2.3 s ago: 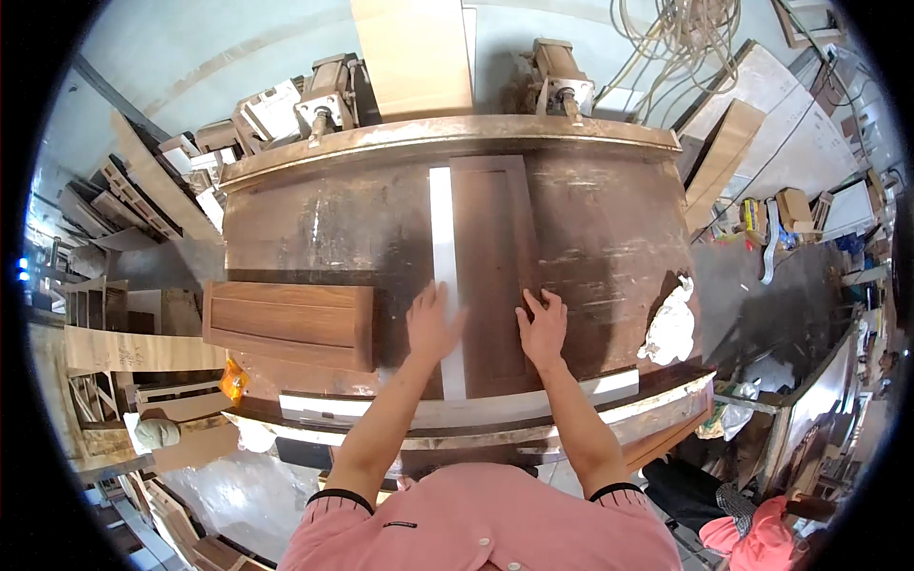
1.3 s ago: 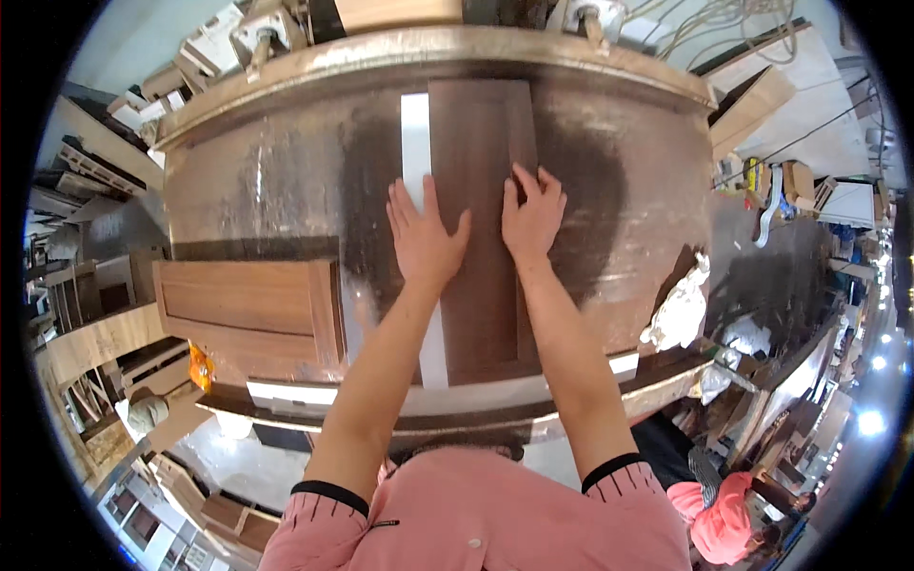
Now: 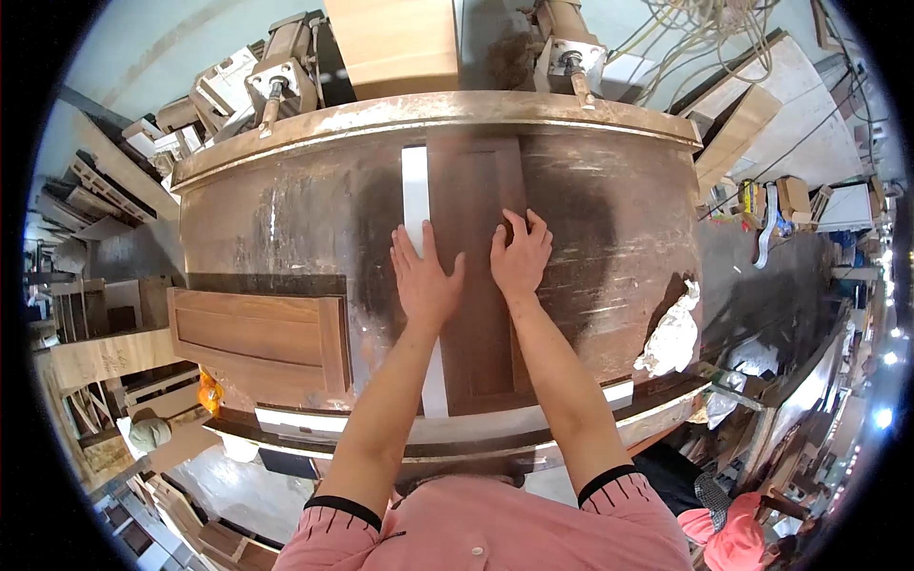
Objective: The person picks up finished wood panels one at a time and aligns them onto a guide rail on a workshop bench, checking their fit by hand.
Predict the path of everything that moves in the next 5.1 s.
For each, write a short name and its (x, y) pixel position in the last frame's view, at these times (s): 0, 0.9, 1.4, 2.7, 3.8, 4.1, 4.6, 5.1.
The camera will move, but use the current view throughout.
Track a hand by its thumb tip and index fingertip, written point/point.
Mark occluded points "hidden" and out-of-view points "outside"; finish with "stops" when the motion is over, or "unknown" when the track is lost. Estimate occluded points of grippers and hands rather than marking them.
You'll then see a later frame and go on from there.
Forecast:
brown wooden door panel: (480, 268) (499, 261) (399, 338) (244, 335) stops
brown wooden door panel: (644, 428) (644, 428) (644, 428) (644, 428) (644, 428) (644, 428) (644, 428) (633, 411)
left hand: (459, 256)/(423, 222) (451, 383)/(433, 360) (361, 365)/(381, 341) (202, 351)/(177, 317) (254, 396)/(227, 376) (352, 433)/(347, 416) (402, 424)/(382, 417) (407, 431)/(388, 428)
right hand: (502, 230)/(509, 214) (537, 318)/(563, 302) (496, 392)/(512, 354) (365, 382)/(356, 352) (434, 375)/(440, 352) (430, 401)/(439, 380) (624, 451)/(635, 449) (594, 444)/(597, 446)

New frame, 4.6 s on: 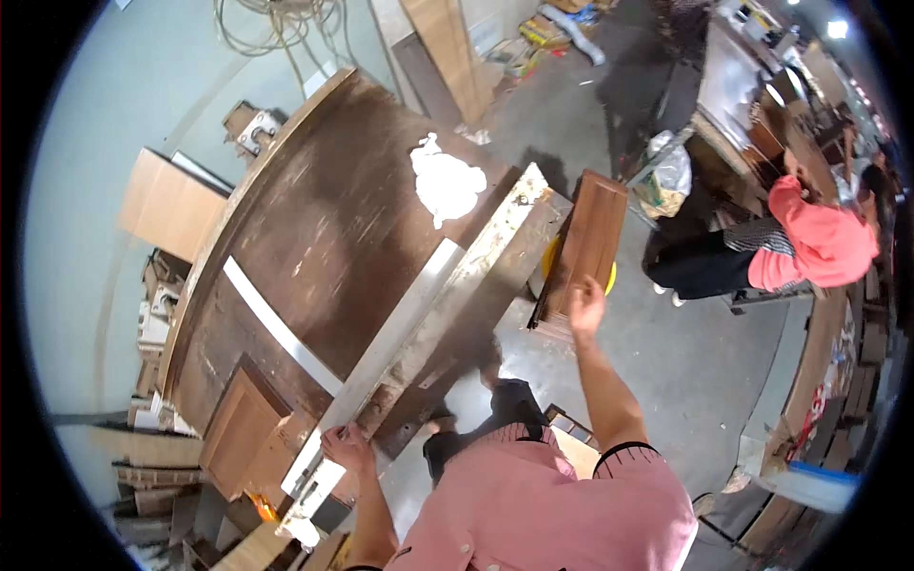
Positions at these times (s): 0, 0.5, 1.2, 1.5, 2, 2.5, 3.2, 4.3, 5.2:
brown wooden door panel: (588, 246) (583, 256) (586, 214) (428, 224) (299, 276) (297, 289) stops
left hand: (351, 424)/(340, 430) (353, 425)/(340, 432) (366, 414)/(351, 422) (360, 418)/(350, 424) (321, 399)/(316, 399) (322, 358)/(304, 355) (285, 293)/(255, 294) (279, 295)/(249, 293) unknown
right hand: (577, 289)/(585, 277) (582, 311)/(593, 310) (605, 286)/(614, 271) (492, 298)/(502, 256) (344, 304)/(345, 269) (361, 324)/(343, 297) (292, 260)/(291, 242) stops

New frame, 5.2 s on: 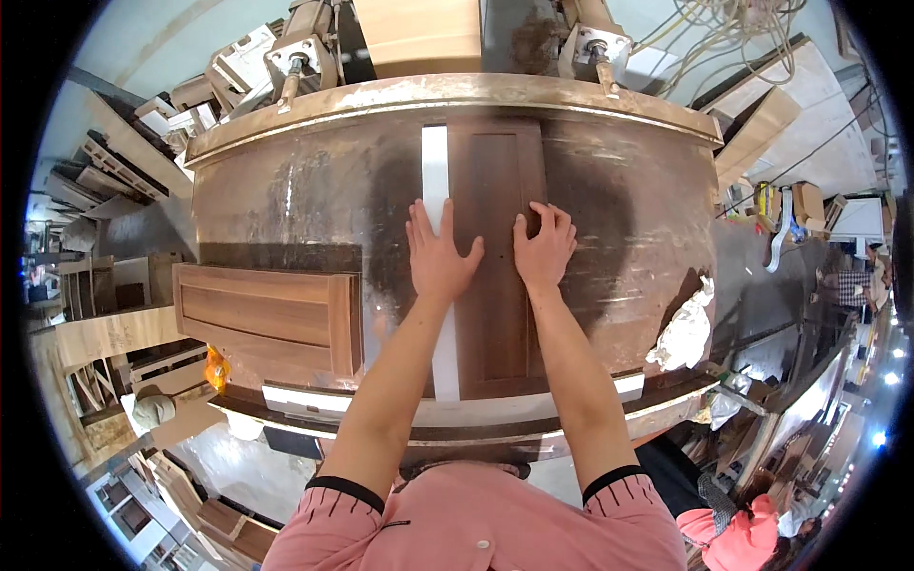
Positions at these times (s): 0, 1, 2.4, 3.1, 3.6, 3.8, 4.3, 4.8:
brown wooden door panel: (498, 254) (517, 270) (238, 324) (246, 312) (256, 312) stops
brown wooden door panel: (653, 443) (653, 443) (653, 443) (653, 443) (653, 443) (653, 443) (646, 408) (646, 425)
right hand: (522, 220)/(535, 205) (557, 313)/(582, 297) (350, 271)/(380, 240) (373, 332)/(399, 296) (526, 406)/(531, 397) (609, 431)/(608, 426) (607, 438)/(604, 449) (627, 458)/(632, 464)

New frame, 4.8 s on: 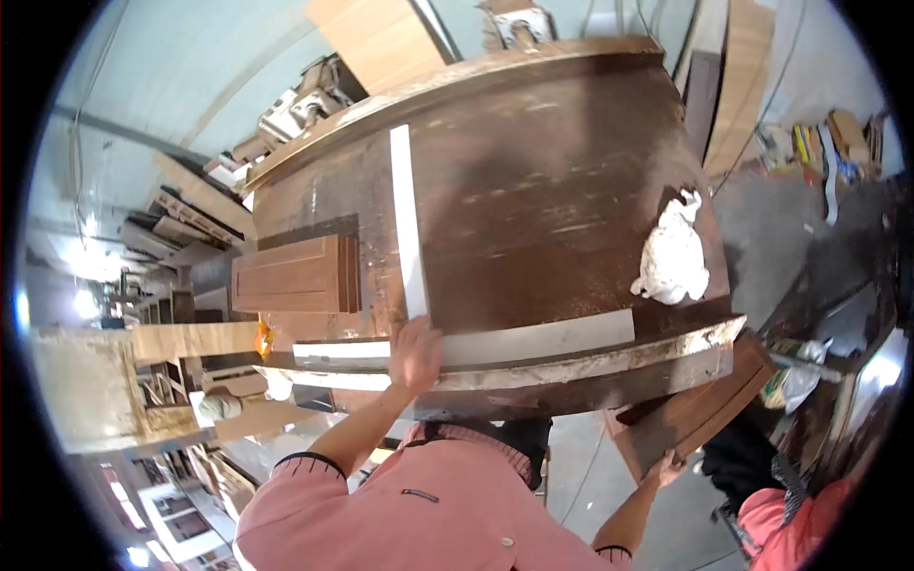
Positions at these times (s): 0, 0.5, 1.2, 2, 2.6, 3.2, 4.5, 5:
brown wooden door panel: (697, 407) (744, 414) (478, 205) (463, 209) stops
left hand: (439, 350)/(437, 334) (465, 347)/(462, 327) (441, 288)/(427, 268) (432, 223)/(416, 202) (449, 189)/(420, 168) (447, 191)/(418, 168) (449, 188)/(419, 165) (447, 217)/(423, 192)
right hand: (674, 447)/(683, 457) (687, 475)/(702, 475) (508, 256)/(532, 230) (501, 231)/(516, 198) (485, 172)/(492, 157) (481, 172)/(488, 158) (483, 172)/(491, 156) (497, 248)/(527, 217)

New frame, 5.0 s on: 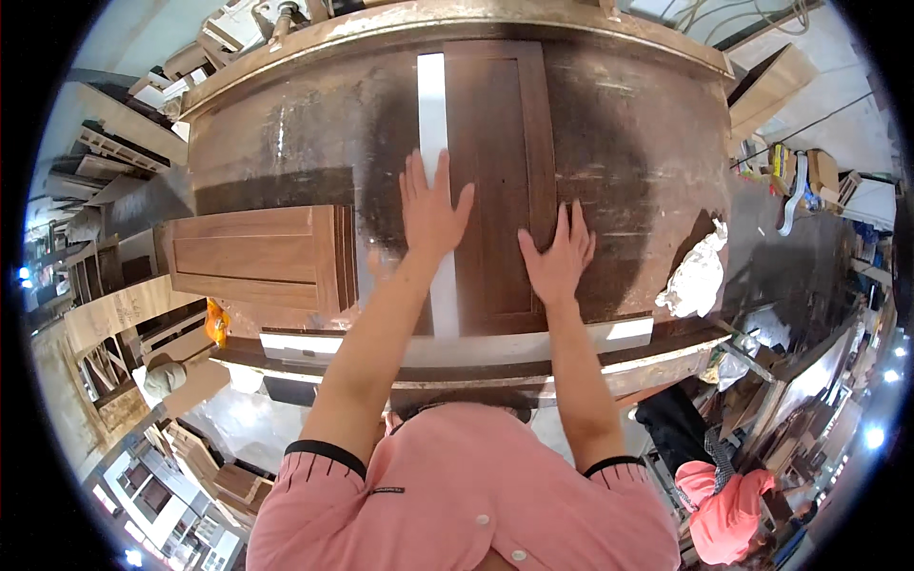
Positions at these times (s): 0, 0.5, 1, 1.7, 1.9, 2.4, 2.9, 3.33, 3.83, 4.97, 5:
brown wooden door panel: (498, 186) (509, 192) (503, 173) (291, 229) (239, 257) (240, 249) (240, 249) (245, 246) (246, 261) stops
brown wooden door panel: (654, 380) (654, 380) (654, 380) (654, 380) (654, 380) (654, 380) (654, 380) (654, 380) (654, 380) (653, 360) (653, 355)
left hand: (469, 188)/(441, 151) (453, 259)/(429, 224) (544, 199)/(527, 165) (300, 280)/(308, 257) (254, 289)/(266, 270) (241, 286)/(263, 277) (207, 284)/(180, 257) (204, 281)/(178, 245) (244, 304)/(217, 267) (430, 336)/(421, 303) (427, 337)/(419, 305)
right hand: (526, 234)/(565, 205) (547, 251)/(571, 219) (504, 327)/(524, 302) (472, 328)/(489, 282) (367, 254)/(378, 221) (323, 207)/(354, 173) (363, 293)/(345, 254) (362, 296)/(347, 259) (356, 328)/(357, 294) (609, 384)/(608, 392) (607, 382)/(606, 389)

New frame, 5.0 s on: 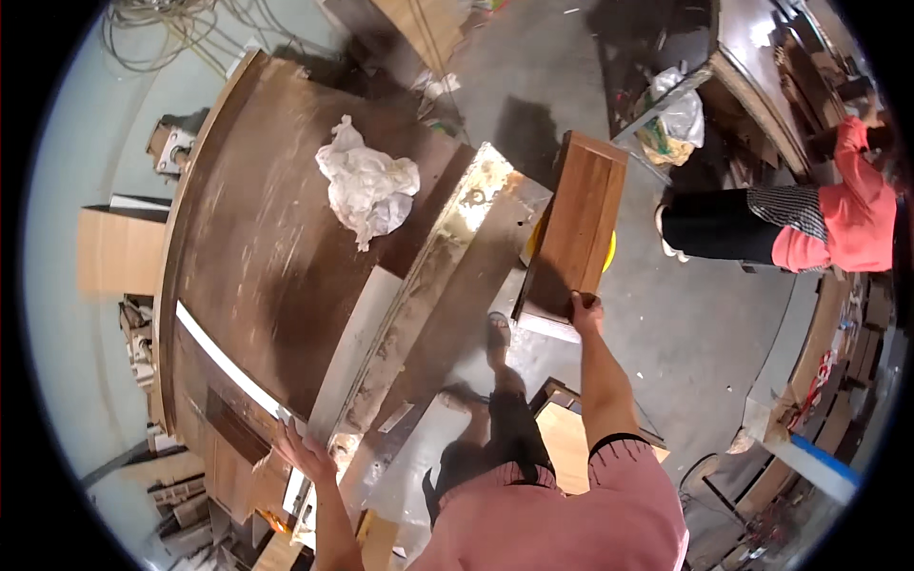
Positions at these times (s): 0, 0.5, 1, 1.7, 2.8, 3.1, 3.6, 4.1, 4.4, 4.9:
brown wooden door panel: (577, 226) (590, 297) (402, 316) (232, 327) (214, 337) (212, 338) (215, 338) (214, 339) (215, 334) (208, 341)
left hand: (306, 435)/(290, 419) (322, 428)/(308, 416) (325, 407)/(313, 393) (319, 424)/(314, 416) (246, 332)/(216, 338) stops
right hand: (572, 295)/(590, 296) (606, 339)/(618, 323) (497, 379)/(514, 329) (301, 317)/(289, 285) (242, 298)/(236, 284) stops

